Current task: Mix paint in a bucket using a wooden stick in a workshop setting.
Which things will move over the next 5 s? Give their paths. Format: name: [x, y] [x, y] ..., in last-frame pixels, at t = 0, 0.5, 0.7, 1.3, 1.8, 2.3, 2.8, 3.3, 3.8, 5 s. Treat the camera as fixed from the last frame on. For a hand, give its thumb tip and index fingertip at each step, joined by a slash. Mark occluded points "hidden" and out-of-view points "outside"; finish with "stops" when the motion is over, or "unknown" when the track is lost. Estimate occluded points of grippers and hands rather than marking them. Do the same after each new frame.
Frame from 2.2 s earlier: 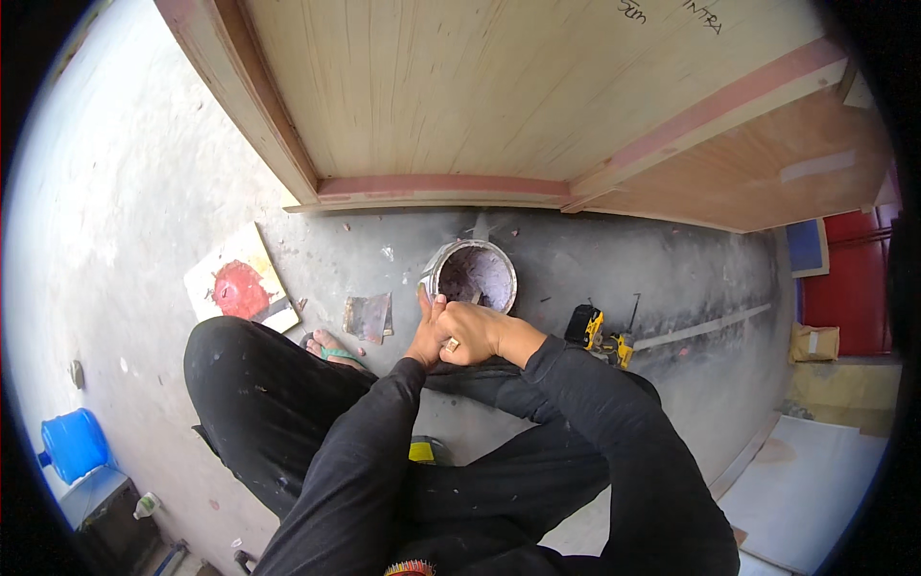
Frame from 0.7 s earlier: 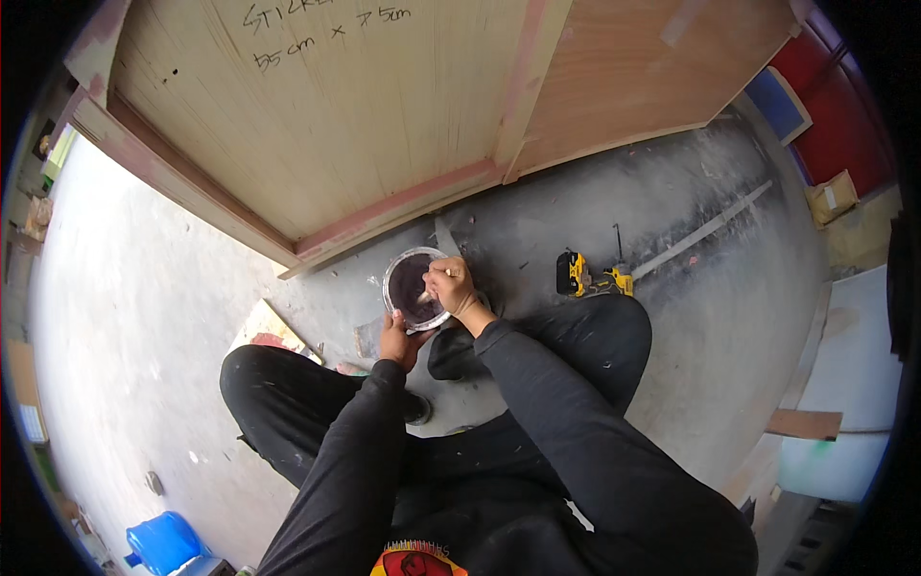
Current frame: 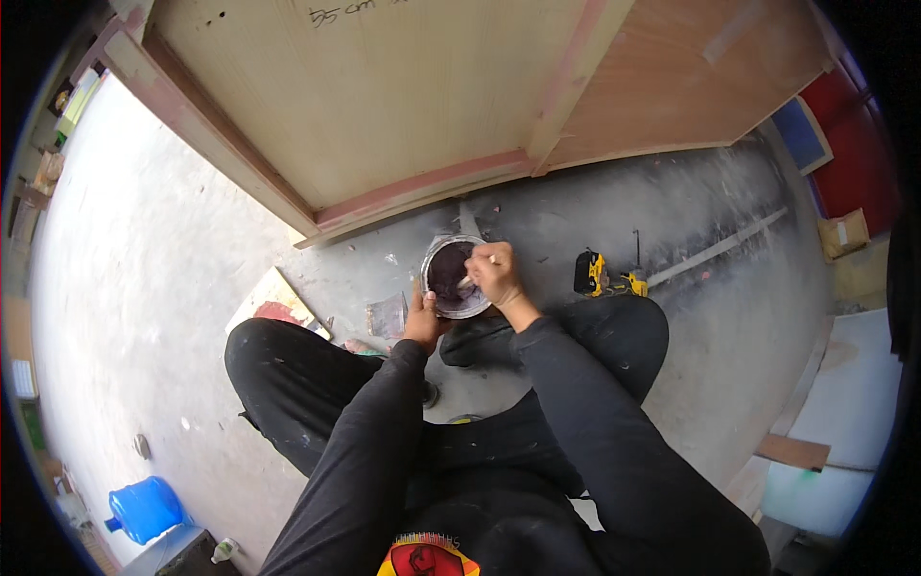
white metal paint can: [458, 276] [460, 275] [462, 280] [453, 271] [479, 268] [459, 266] [468, 256] [484, 258] [469, 262] [462, 259]
wooden stirring stick: [471, 278] [486, 279] [471, 272] [484, 293] [509, 276] [483, 282] [485, 273] [498, 277] [492, 276] [478, 284]
left hand: [432, 291]/[424, 277] [446, 288]/[430, 272] [459, 298]/[434, 281] [470, 293]/[448, 294] [498, 292]/[469, 292] [483, 291]/[462, 293] [479, 287]/[470, 290] [493, 287]/[469, 285] [484, 287]/[452, 288] [465, 283]/[455, 272]
right hand: [469, 260]/[478, 276] [501, 251]/[505, 267] [487, 254]/[495, 272] [511, 271]/[510, 288] [528, 276]/[524, 283] [500, 301]/[507, 304] [483, 308]/[492, 303] [491, 315]/[502, 312] [511, 280]/[506, 285] [500, 275]/[501, 292]

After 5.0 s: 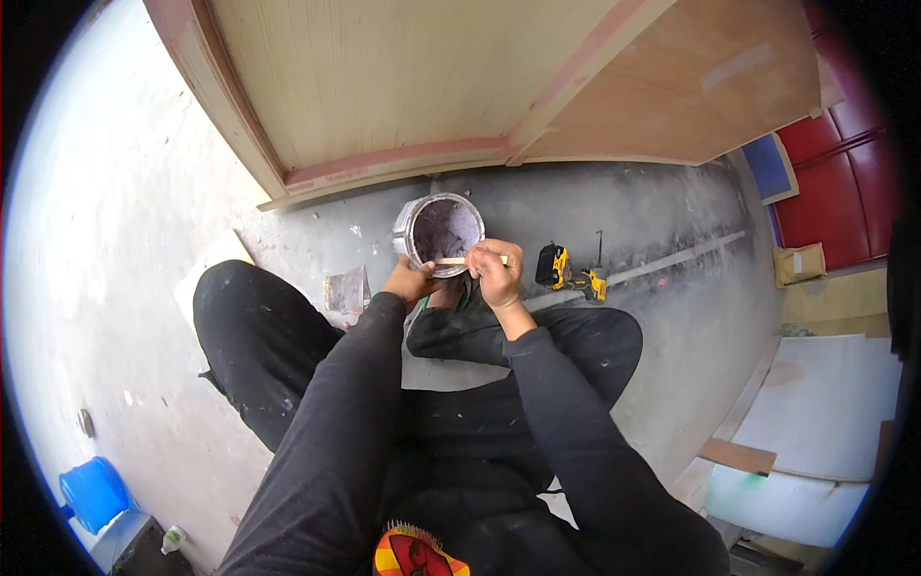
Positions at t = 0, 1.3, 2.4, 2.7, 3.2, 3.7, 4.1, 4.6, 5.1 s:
white metal paint can: [442, 235] [448, 228] [460, 211] [452, 211] [435, 209] [435, 208] [419, 211] [433, 214] [435, 225]
wooden stirring stick: [458, 261] [463, 226] [475, 222] [482, 203] [456, 194] [449, 201] [435, 217] [449, 226] [463, 222]
left hand: [434, 262]/[424, 251] [428, 258]/[407, 230] [373, 211]/[382, 216] [396, 198]/[408, 203] [393, 205]/[405, 200] [396, 203]/[410, 198] [393, 211]/[402, 204] [403, 204]/[410, 202] [399, 225]/[408, 221]
right hand: [481, 254]/[479, 272] [483, 225]/[478, 239] [501, 199]/[485, 224] [528, 201]/[506, 224] [502, 201]/[492, 227] [492, 201]/[485, 222] [465, 210]/[461, 225] [480, 207]/[479, 233] [497, 212]/[492, 235]

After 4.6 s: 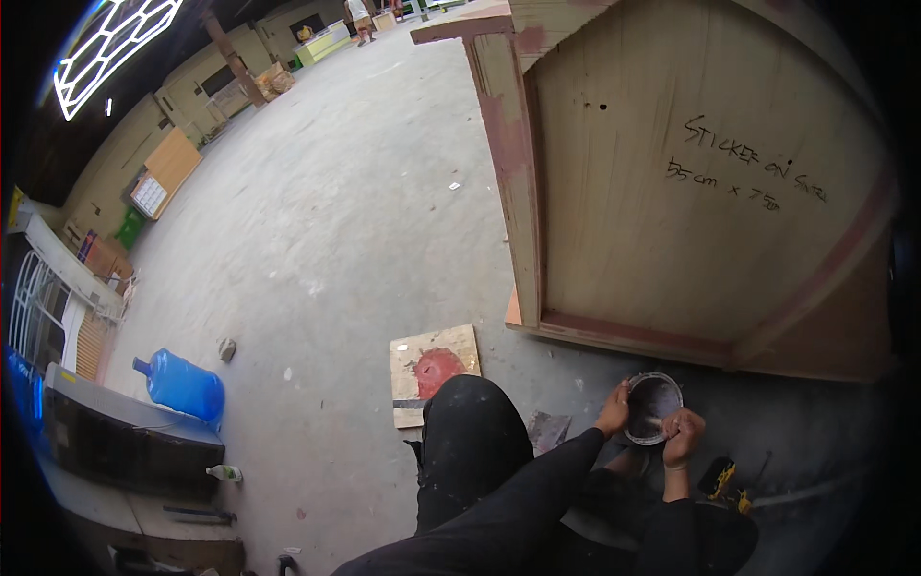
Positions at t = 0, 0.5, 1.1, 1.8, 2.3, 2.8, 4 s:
white metal paint can: [651, 408] [648, 417] [660, 430] [659, 433] [658, 433] [654, 438] [668, 447]
wooden stirring stick: [658, 422] [670, 424] [674, 439] [659, 445] [660, 434] [657, 454] hidden
left hand: [626, 381]/[630, 379] [615, 397]/[622, 394] [628, 402]/[634, 390] [630, 404]/[638, 392] [627, 405]/[634, 391] [621, 411]/[628, 397] [606, 416]/[613, 397]
right hand: [688, 416]/[677, 435] [699, 425]/[686, 441] [700, 442]/[686, 458] [681, 446]/[672, 464] [670, 432]/[665, 446] [715, 450]/[689, 465] [672, 420]/[659, 442]

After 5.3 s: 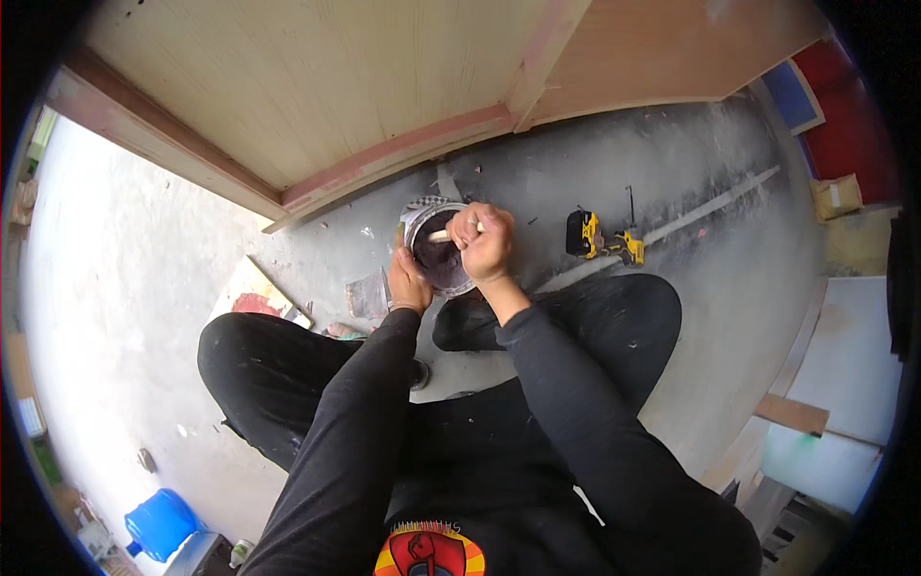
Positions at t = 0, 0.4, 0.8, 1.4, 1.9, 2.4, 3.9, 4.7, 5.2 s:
wooden stirring stick: [446, 235] [450, 255] [460, 254] [443, 249] [457, 259] [450, 234] [440, 234] [447, 239] [451, 242]
left hand: [404, 246]/[403, 225] [400, 252]/[398, 230] [401, 246]/[401, 227] [410, 247]/[409, 230] [408, 239]/[406, 223] [409, 239]/[408, 224] [408, 244]/[407, 228] [390, 243]/[393, 229] [382, 237]/[397, 236]
right hand: [491, 204]/[476, 239] [475, 212]/[472, 247] [504, 206]/[495, 239] [482, 216]/[477, 249] [499, 234]/[498, 259] [469, 238]/[474, 251] [471, 236]/[478, 256] [442, 238]/[446, 251] [470, 218]/[467, 244]

